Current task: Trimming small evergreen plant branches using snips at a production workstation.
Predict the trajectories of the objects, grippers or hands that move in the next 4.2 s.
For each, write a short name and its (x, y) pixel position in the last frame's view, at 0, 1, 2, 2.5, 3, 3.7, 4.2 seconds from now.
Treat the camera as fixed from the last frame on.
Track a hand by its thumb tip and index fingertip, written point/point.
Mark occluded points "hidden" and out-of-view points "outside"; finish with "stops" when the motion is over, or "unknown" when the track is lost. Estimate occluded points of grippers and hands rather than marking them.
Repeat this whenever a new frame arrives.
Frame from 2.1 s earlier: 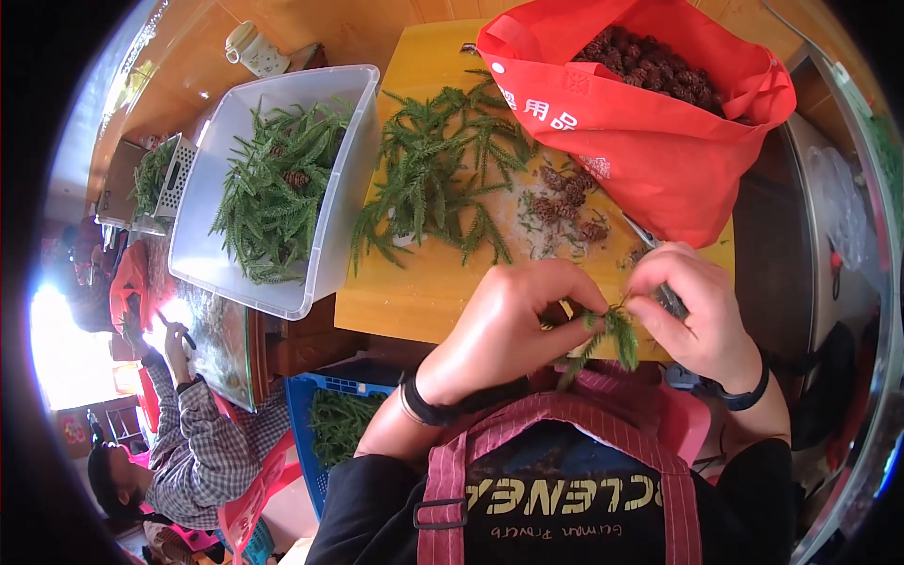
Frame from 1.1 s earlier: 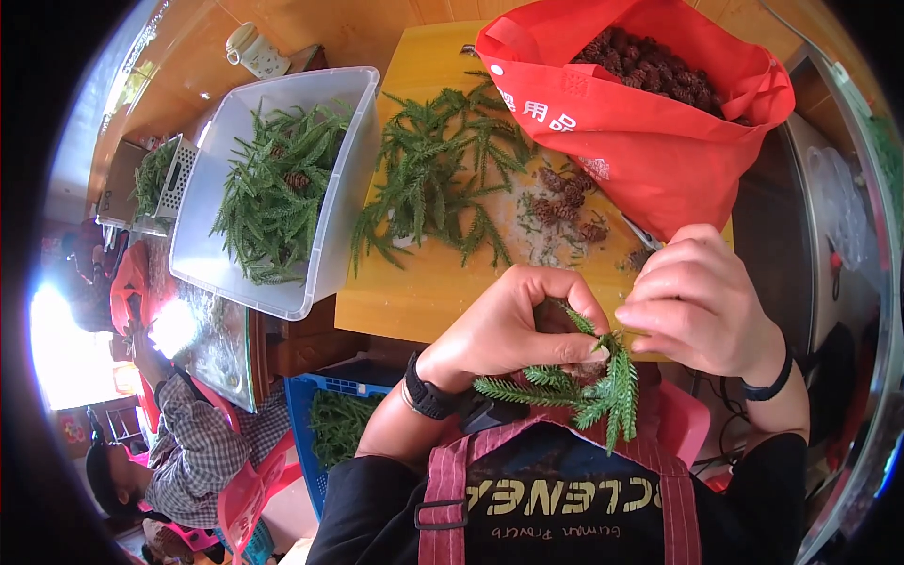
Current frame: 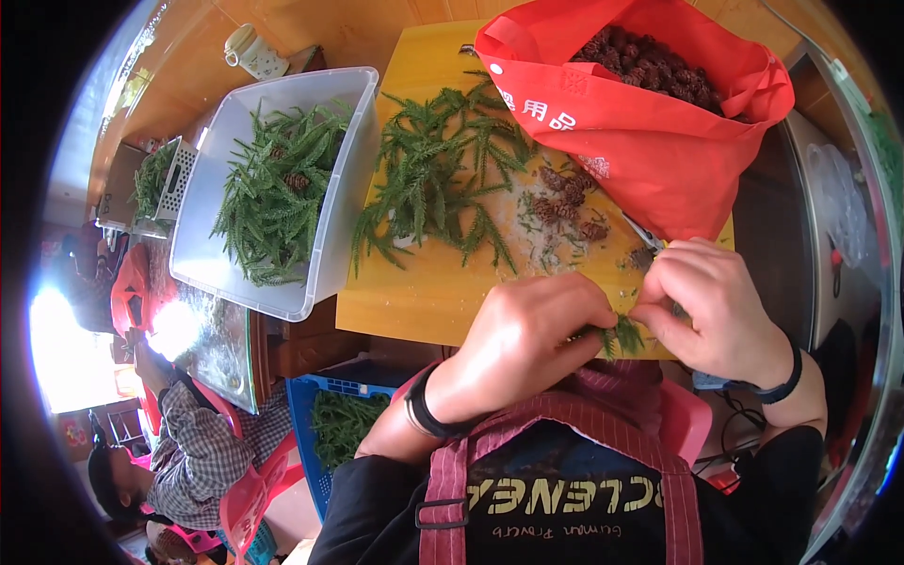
evergreen sprig with pine cone: (605, 339) (584, 379) (608, 327) (583, 375) (597, 330) (597, 353) (584, 319)
left hand: (595, 342)/(597, 329) (595, 356)/(592, 334) (595, 331)/(598, 317) (597, 355)/(592, 329) (591, 320)/(595, 310) (599, 339)/(596, 324) (578, 313)/(581, 298)
right hand: (639, 319)/(659, 308) (641, 341)/(651, 307) (649, 304)/(661, 296) (642, 326)/(655, 305) (649, 297)/(657, 281) (638, 301)/(646, 300) (672, 271)/(670, 240)

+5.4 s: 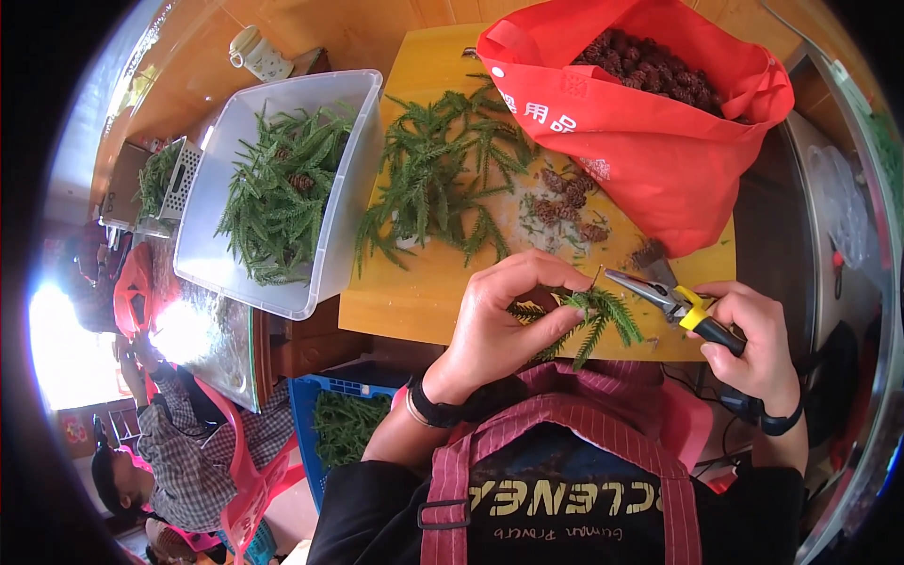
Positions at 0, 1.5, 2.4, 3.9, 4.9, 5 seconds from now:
evergreen sprig with pine cone: (583, 315) (603, 337) (579, 337) stops
yellow and black pliers: (678, 304) (695, 367) (672, 309) stops
left hand: (572, 314)/(579, 287) (590, 345)/(603, 332) (578, 328)/(577, 300) (582, 309)/(589, 297) (576, 315)/(580, 289) (576, 314)/(580, 289)
right hand: (711, 349)/(726, 333) (738, 357)/(728, 374) (696, 355)/(725, 336) stops

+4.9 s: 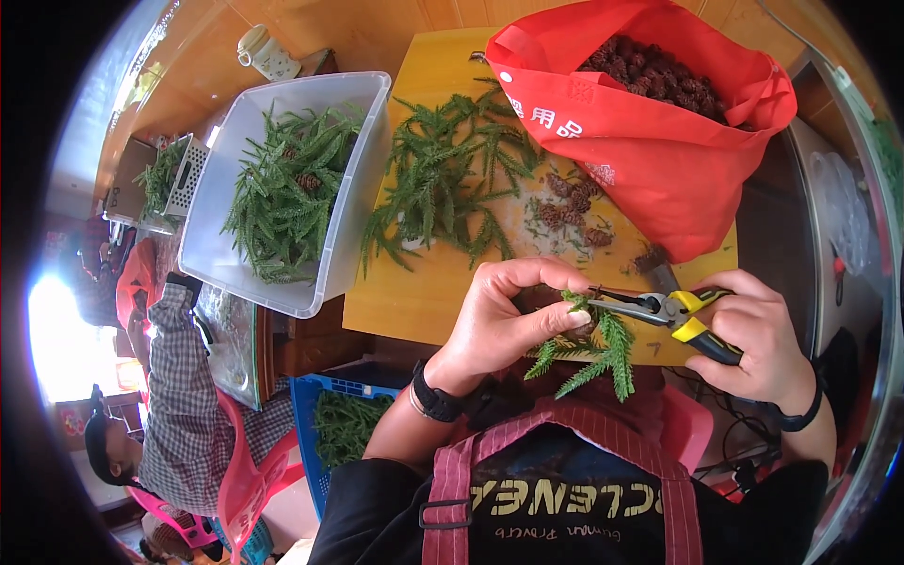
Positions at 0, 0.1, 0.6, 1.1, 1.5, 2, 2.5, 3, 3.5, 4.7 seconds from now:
evergreen sprig with pine cone: (589, 343) (589, 341) (585, 327) (568, 310) (568, 298) (527, 283) (469, 272) (421, 246) (291, 255) (291, 255)
yellow and black pliers: (672, 312) (673, 312) (672, 312) (676, 311) (672, 309) (703, 280) (697, 292) (692, 295) (704, 293) (704, 293)
left hand: (581, 316)/(585, 291) (581, 315)/(585, 291) (585, 312)/(581, 285) (577, 307)/(570, 283) (564, 300)/(565, 274) (501, 284)/(501, 239) (428, 266)/(425, 234) (373, 248)/(368, 212) (235, 209)/(217, 200) (571, 275)/(568, 246)
right hand: (691, 364)/(722, 342) (692, 362)/(721, 341) (694, 363)/(722, 344) (692, 359)/(708, 333) (686, 347)/(705, 329) (717, 314)/(711, 303) (706, 316)/(723, 311) (708, 328)/(720, 313) (689, 308)/(692, 292) (658, 262)/(663, 248)

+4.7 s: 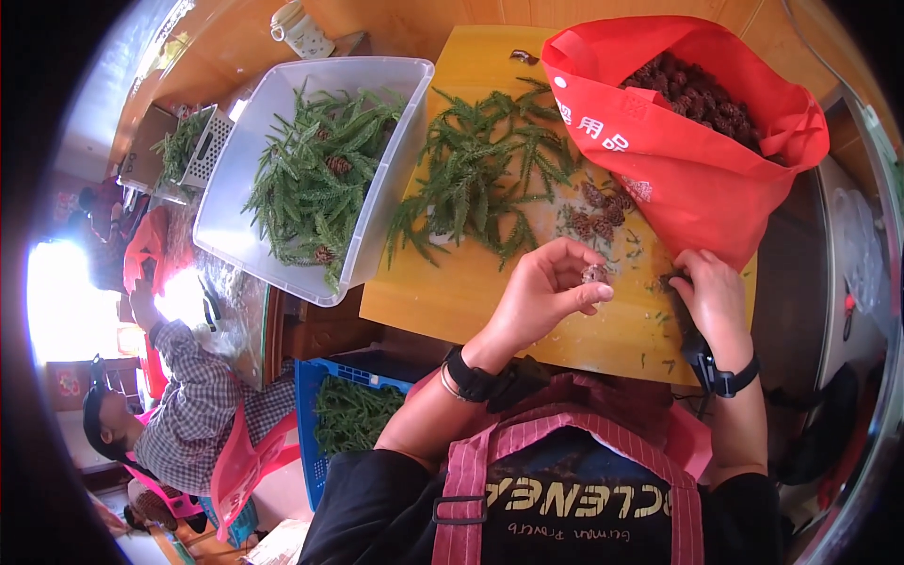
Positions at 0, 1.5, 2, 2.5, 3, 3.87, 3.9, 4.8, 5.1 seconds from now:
small brown pine cone: (596, 277) (620, 295) (627, 291) (623, 298) (616, 298) (618, 309) (617, 309) (606, 369) (605, 362)
thin piece of wire: hidden (647, 296) (652, 291) (643, 292) (635, 291) (634, 300) (634, 300) (629, 367) (627, 366)
left hand: (602, 286)/(601, 257) (627, 327)/(614, 278) (626, 316)/(628, 271) (601, 303)/(618, 273) (595, 306)/(609, 275) (598, 314)/(613, 288) (597, 314)/(613, 288) (604, 352)/(622, 360) (603, 366)/(625, 356)
right hand: (682, 280)/(688, 268) (664, 300)/(671, 288) (665, 296)/(675, 287) (645, 303)/(655, 295) (635, 308)/(646, 300) (639, 305)/(648, 304) (637, 306)/(648, 304) (637, 390)/(600, 324) (636, 390)/(604, 335)

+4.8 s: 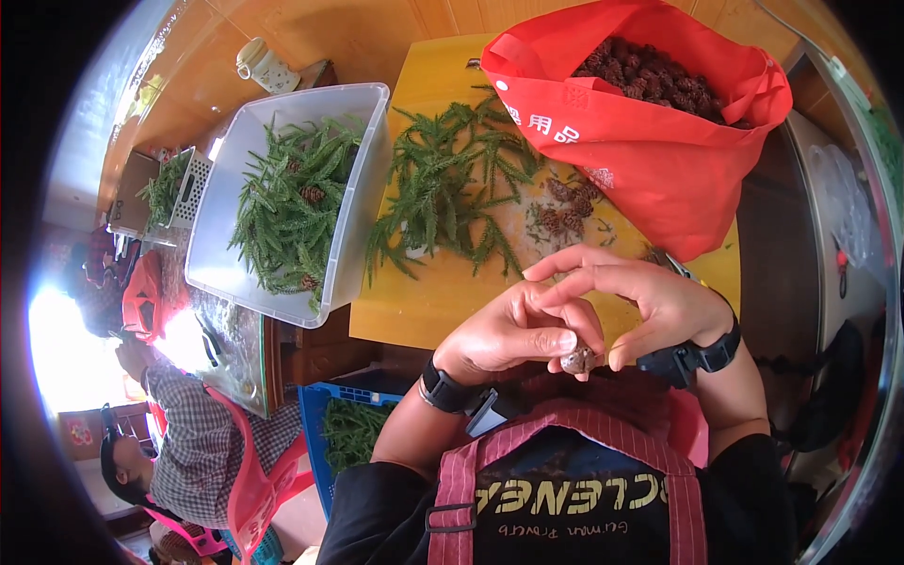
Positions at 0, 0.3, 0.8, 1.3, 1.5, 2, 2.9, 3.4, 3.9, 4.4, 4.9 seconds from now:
yellow and black pliers: (684, 274) (684, 274) (684, 274) (684, 274) (684, 274) (684, 274) (684, 274) (701, 290) (702, 295) (696, 307) (671, 302)
small brown pine cone: (578, 359) (575, 352) (584, 321) (592, 313) (584, 306) (594, 313) (594, 295) (575, 287) (568, 279) (583, 287) (588, 292)
thin piece of wire: (600, 355) (597, 354) (602, 307) (604, 292) (616, 311) (619, 292) (589, 269) (591, 270) (570, 260) (594, 267) (592, 262)
left hand: (572, 342)/(594, 348) (570, 356)/(597, 343) (584, 325)/(605, 304) (588, 313)/(597, 302) (580, 307)/(588, 290) (590, 318)/(593, 307) (587, 304)/(587, 281) (584, 304)/(586, 257) (554, 280)/(572, 246) (571, 290)/(580, 260) (576, 296)/(583, 270)
right hand: (610, 376)/(567, 316) (608, 376)/(571, 326) (626, 296)/(597, 295) (611, 296)/(603, 285) (613, 313)/(591, 281) (605, 319)/(611, 298) (606, 291)/(616, 287) (709, 308)/(713, 282) (719, 322)/(723, 292) (705, 343)/(728, 333) (680, 338)/(708, 328)

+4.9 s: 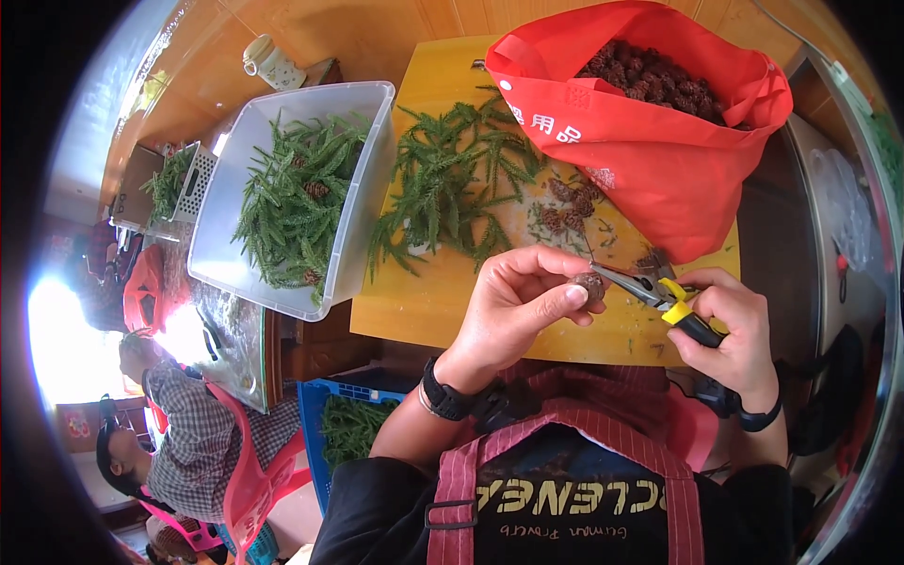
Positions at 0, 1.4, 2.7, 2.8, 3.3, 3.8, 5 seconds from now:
yellow and black pliers: (670, 301) (657, 315) (657, 299) stops
small brown pine cone: (588, 288) (591, 287) (582, 282) (581, 282) (580, 277) (580, 278) (579, 261)
thin piece of wire: (592, 260) (591, 256) (583, 254) (582, 254) (582, 250) (580, 248) (597, 242)
left hand: (576, 292)/(583, 266) (576, 289)/(583, 266) (563, 280)/(570, 261) (562, 279)/(569, 261) (568, 278)/(572, 259) (570, 279)/(572, 259) (574, 270)/(562, 232)
right hand: (679, 336)/(706, 327) (659, 349)/(681, 345) (665, 331)/(689, 329) (665, 332)/(691, 329) (662, 328)/(691, 328) (661, 334)/(694, 328) (659, 325)/(667, 322)

